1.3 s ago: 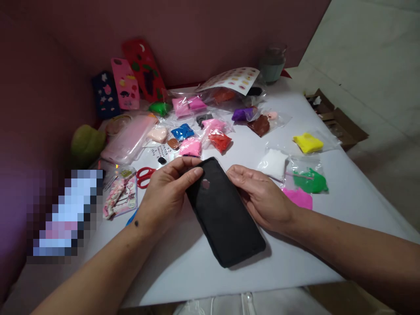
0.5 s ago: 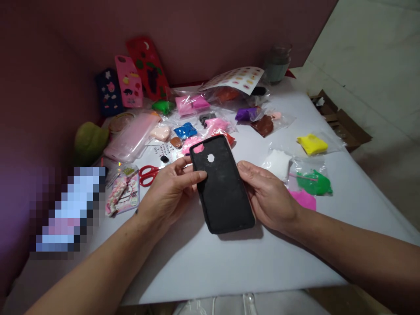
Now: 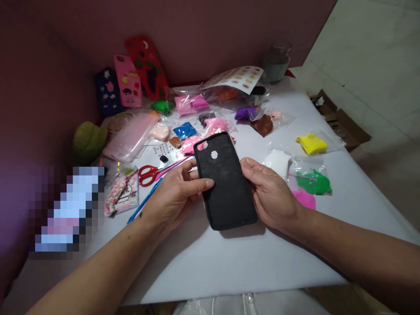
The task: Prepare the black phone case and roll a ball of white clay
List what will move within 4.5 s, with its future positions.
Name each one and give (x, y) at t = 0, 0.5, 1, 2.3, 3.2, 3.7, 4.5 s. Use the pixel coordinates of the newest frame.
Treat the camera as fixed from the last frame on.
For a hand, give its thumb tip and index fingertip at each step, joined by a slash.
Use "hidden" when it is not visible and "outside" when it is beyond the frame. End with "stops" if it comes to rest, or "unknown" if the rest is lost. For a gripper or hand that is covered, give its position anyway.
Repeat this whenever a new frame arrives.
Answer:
black phone case: (225, 182) (222, 174) (215, 184) (226, 171) (226, 169) (233, 156) (239, 146)
left hand: (220, 181)/(216, 158) (210, 174)/(198, 147) (224, 191)/(228, 193) unknown
right hand: (236, 161)/(242, 175) (235, 163)/(242, 180) (228, 177)/(235, 194) (240, 157)/(250, 170) (239, 155)/(245, 165) (248, 146)/(250, 153) (256, 136)/(263, 148)

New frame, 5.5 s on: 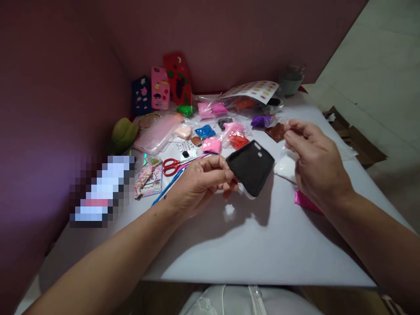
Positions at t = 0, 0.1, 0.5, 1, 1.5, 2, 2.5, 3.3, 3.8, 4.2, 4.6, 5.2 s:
black phone case: (250, 167) (252, 169) (251, 171) (252, 167) (252, 167) (253, 170) (252, 167) (238, 170) (243, 221) (252, 220) (246, 220) (246, 214)
left hand: (239, 174)/(231, 177) (240, 177)/(232, 180) (247, 188)/(237, 188) (248, 187)/(238, 188) (244, 190)/(239, 189) (247, 185)/(238, 187) (246, 184)/(239, 188) (210, 168)/(210, 170) (218, 180)/(220, 183) (230, 171)/(230, 177) (232, 173)/(232, 169) (234, 163)/(246, 164)
right hand: (285, 133)/(283, 128) (278, 143)/(277, 138) (242, 177)/(251, 188) (247, 178)/(251, 186) (244, 176)/(250, 186) (251, 173)/(251, 182) (248, 179)/(250, 182) (278, 135)/(275, 127) (248, 190)/(236, 185) (241, 170)/(238, 176) (240, 170)/(242, 177) (244, 165)/(245, 169)

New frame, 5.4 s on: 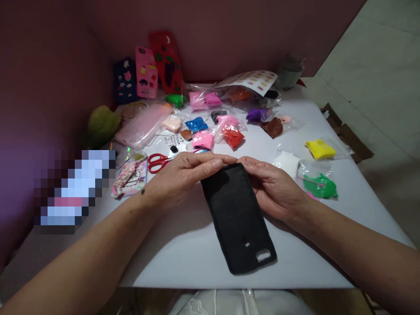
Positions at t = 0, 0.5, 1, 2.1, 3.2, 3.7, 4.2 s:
black phone case: (238, 217) (238, 214) (239, 210) (242, 205) (244, 199) stops
left hand: (226, 162)/(238, 162) (225, 163)/(235, 163) (224, 158)/(236, 158) (221, 154)/(231, 157) (215, 146)/(228, 152) (214, 145)/(226, 152) (213, 146)/(224, 153)
right hand: (238, 165)/(235, 166) (238, 163)/(239, 168) (241, 159)/(243, 165) (243, 156)/(244, 160) (244, 152)/(240, 152) stops

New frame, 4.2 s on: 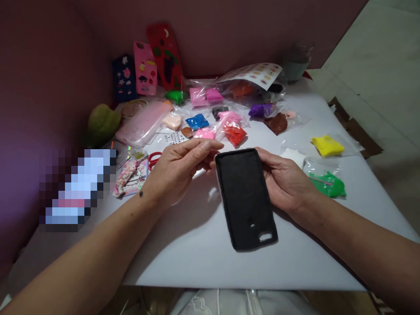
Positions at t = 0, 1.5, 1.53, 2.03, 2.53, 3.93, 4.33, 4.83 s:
black phone case: (246, 199) (248, 200) (248, 200) (249, 197) (250, 196) (252, 192) (245, 188) (244, 179)
left hand: (213, 144)/(226, 151) (223, 157)/(223, 151) (223, 157)/(223, 151) (224, 158)/(224, 149) (229, 164)/(228, 157) (231, 178)/(233, 165) (229, 173)/(230, 157) (231, 171)/(232, 158)
right hand: (248, 150)/(242, 150) (249, 150)/(243, 150) (250, 149)/(242, 150) (248, 151)/(239, 153) (251, 148)/(239, 150) (252, 147)/(239, 148) (259, 142)/(238, 145) (245, 164)/(238, 151)

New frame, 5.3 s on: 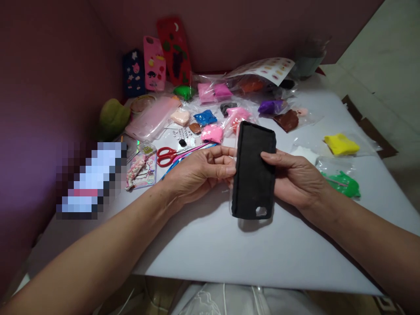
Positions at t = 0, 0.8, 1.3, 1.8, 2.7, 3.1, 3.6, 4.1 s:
black phone case: (254, 171) (243, 171) (234, 167) (242, 167) (250, 185) (249, 201) (248, 212) (247, 219)
left hand: (244, 170)/(242, 157) (237, 179)/(240, 164) (198, 114)/(215, 121) (242, 176)/(242, 149) (232, 157)/(233, 160) (204, 146)/(207, 142) (197, 150)/(200, 153) (204, 150)/(215, 145)
right hand: (257, 156)/(252, 144) (274, 137)/(272, 135) (264, 163)/(252, 144) (257, 165)/(246, 147) (254, 166)/(247, 149) (251, 175)/(247, 154) (250, 163)/(249, 162) (257, 160)/(252, 164)

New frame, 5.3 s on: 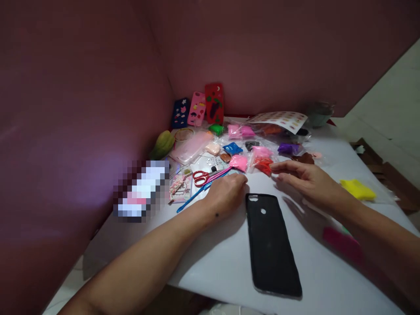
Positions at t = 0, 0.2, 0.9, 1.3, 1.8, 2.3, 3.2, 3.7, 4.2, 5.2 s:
small green cartoon sticker packet: (186, 171) (186, 171) (231, 190) (267, 204) (268, 207) (269, 206) (269, 209) (251, 194) (221, 183) hidden
bag of green clay: (364, 224) (364, 224) (364, 224) (364, 224) (364, 224) (364, 224) (364, 224) (364, 224) (364, 224) (413, 241)
left hand: (245, 185)/(248, 188) (228, 169)/(235, 170) (202, 167)/(200, 171) (281, 200)/(275, 204) (274, 204)/(275, 207) (282, 207)/(277, 209) (276, 211)/(279, 205) (263, 198)/(263, 191) (220, 186)/(221, 186) unknown
right hand: (274, 176)/(268, 174) (275, 188)/(269, 187) (290, 187)/(283, 185) (278, 215)/(269, 189) (274, 210)/(271, 197) (276, 209)/(271, 197) (278, 210)/(270, 196) (276, 210)/(272, 189) (364, 195)/(367, 184) (405, 239)/(405, 225)

